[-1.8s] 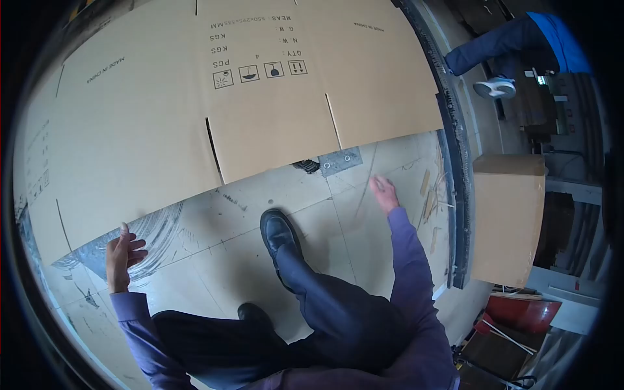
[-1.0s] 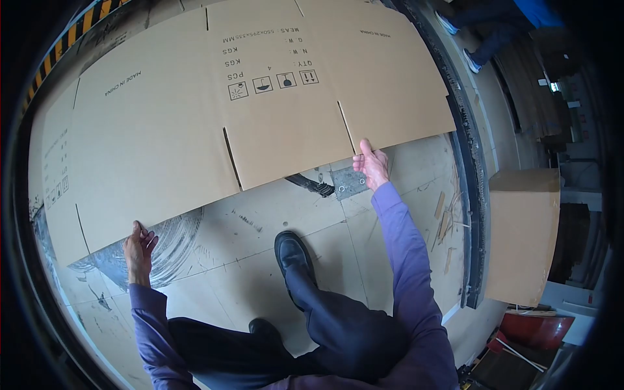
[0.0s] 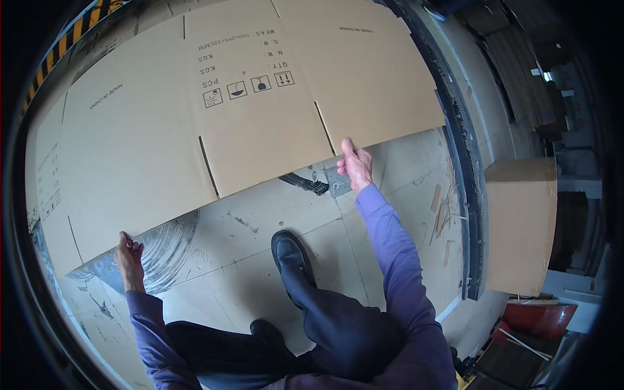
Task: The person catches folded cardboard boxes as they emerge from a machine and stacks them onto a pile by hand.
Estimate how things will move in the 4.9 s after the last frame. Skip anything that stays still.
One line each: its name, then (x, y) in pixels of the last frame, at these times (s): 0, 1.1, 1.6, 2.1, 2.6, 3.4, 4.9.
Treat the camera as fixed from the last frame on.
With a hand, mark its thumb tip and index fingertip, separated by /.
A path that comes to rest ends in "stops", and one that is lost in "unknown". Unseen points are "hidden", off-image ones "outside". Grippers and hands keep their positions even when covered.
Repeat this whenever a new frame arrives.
flat printed cardboard box blank: (205, 99) (226, 92) (201, 123) (198, 126) (199, 124) (204, 121) (174, 124)
left hand: (121, 233)/(126, 240) (123, 223)/(129, 227) (126, 227)/(131, 232) stops
right hand: (345, 141)/(343, 153) (351, 132)/(346, 144) (347, 138)/(349, 147) (355, 140)/(355, 144) (358, 132)/(360, 141) (356, 130)/(356, 136) (356, 134)/(355, 147)

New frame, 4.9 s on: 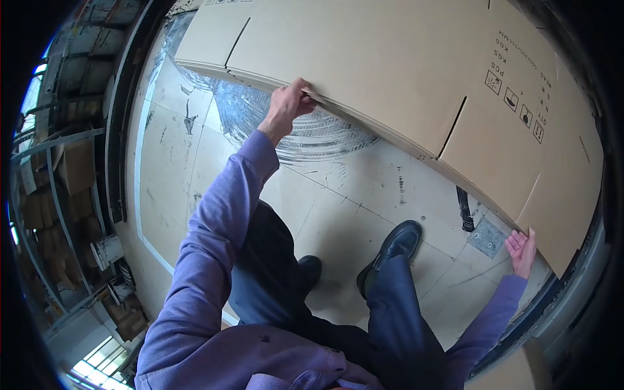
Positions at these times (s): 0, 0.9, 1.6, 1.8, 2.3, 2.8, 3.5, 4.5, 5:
flat printed cardboard box blank: (449, 63) (455, 76) (481, 109) (482, 107) (487, 111) (485, 109) (485, 114) (468, 111) (475, 101)
right hand: (532, 226)/(520, 232) (532, 229)/(523, 230) (535, 225)/(524, 231) (535, 225)/(524, 230) (539, 233)/(537, 234) (536, 225)/(533, 229) (536, 225)/(533, 223) (526, 223)/(518, 229) (524, 222)/(519, 224)

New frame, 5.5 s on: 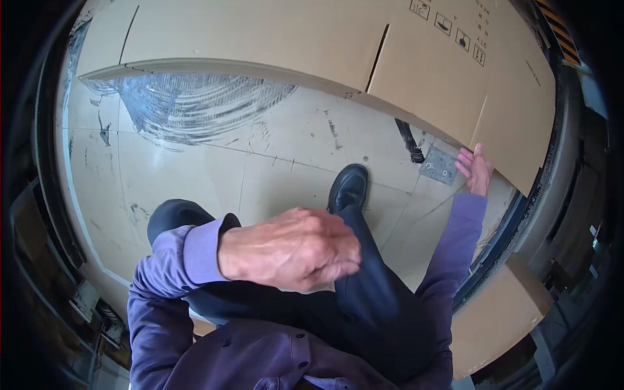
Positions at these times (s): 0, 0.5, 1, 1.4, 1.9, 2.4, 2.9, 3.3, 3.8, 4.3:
left hand: (353, 275)/(352, 264) (312, 364)/(332, 361) (278, 337)/(304, 336) (266, 326)/(297, 325) (255, 297)/(297, 301) (271, 294)/(318, 296) (258, 307)/(323, 308) (252, 282)/(324, 284) (326, 279)/(389, 275) (326, 121)/(374, 141)

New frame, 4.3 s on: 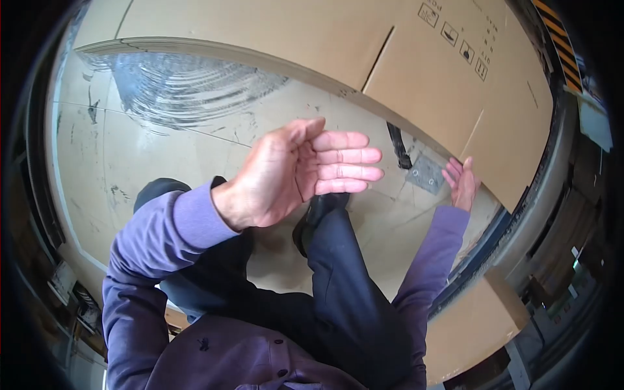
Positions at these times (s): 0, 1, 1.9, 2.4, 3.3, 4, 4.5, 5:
flat printed cardboard box blank: (385, 24) (385, 24) (385, 24) outside outside outside (492, 3) outside
left hand: (318, 117)/(366, 143) (264, 31)/(237, 57) (255, 39)/(234, 47) (199, 27)/(199, 47) (194, 24)/(200, 42) (231, 26)/(228, 42) (253, 20)/(242, 37) (194, 33)/(186, 29)

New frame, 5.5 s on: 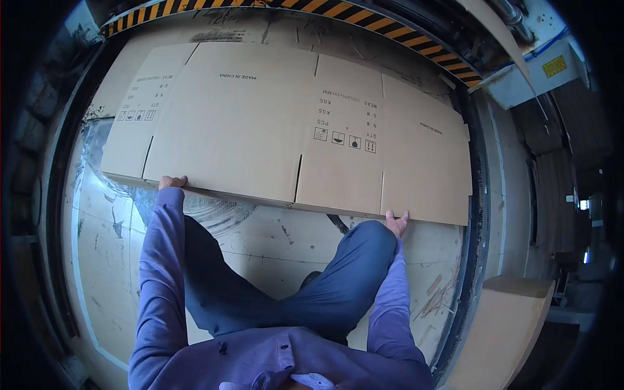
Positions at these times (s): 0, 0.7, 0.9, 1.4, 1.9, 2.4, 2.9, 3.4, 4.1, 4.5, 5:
flat printed cardboard box blank: (492, 24) (289, 127) (291, 124) (293, 120) (291, 121) (293, 122) (292, 129) hidden hidden hidden hidden
flat printed cardboard box blank: hidden hidden hidden hidden hidden hidden (313, 46) (293, 124) stops
left hand: (181, 185)/(181, 183) (157, 174)/(164, 173) (178, 173)/(182, 178) (177, 170)/(177, 180) (179, 173)/(178, 179) (175, 176)/(160, 181) (155, 167)/(161, 180) (175, 169)/(178, 179) stops
right hand: (389, 211)/(407, 212) (408, 208)/(396, 209) (396, 207)/(394, 214) (398, 198)/(406, 213) (399, 204)/(401, 218) (400, 212)/(414, 214) (409, 208)/(412, 211) (405, 205)/(403, 218) (403, 202)/(404, 215) (403, 206)/(399, 218) (402, 208)/(417, 215)

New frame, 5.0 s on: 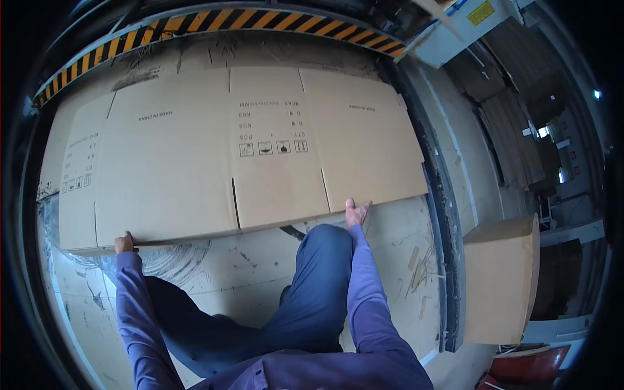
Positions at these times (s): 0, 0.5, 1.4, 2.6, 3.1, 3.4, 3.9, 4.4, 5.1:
flat printed cardboard box blank: (222, 146) (228, 192) hidden hidden hidden hidden hidden hidden hidden
flat printed cardboard box blank: (436, 12) (436, 12) (221, 145) (199, 149) (220, 210) hidden hidden hidden hidden
flat printed cardboard box blank: hidden hidden hidden outside outside (205, 151) (213, 146) (215, 149) (212, 151)
left hand: (126, 229)/(129, 241) (119, 235)/(123, 240) (119, 223)/(126, 238) (131, 238)/(132, 240) (101, 236)/(115, 236) (118, 231)/(124, 240) (121, 228)/(123, 238) (120, 226)/(125, 238) (127, 232)/(128, 242)
right hand: (350, 200)/(368, 201) (361, 200)/(367, 200) (352, 188)/(359, 201) (358, 200)/(369, 202) (368, 196)/(362, 201) (350, 196)/(348, 198) (354, 193)/(353, 199) (355, 197)/(360, 205) (356, 200)/(368, 201)

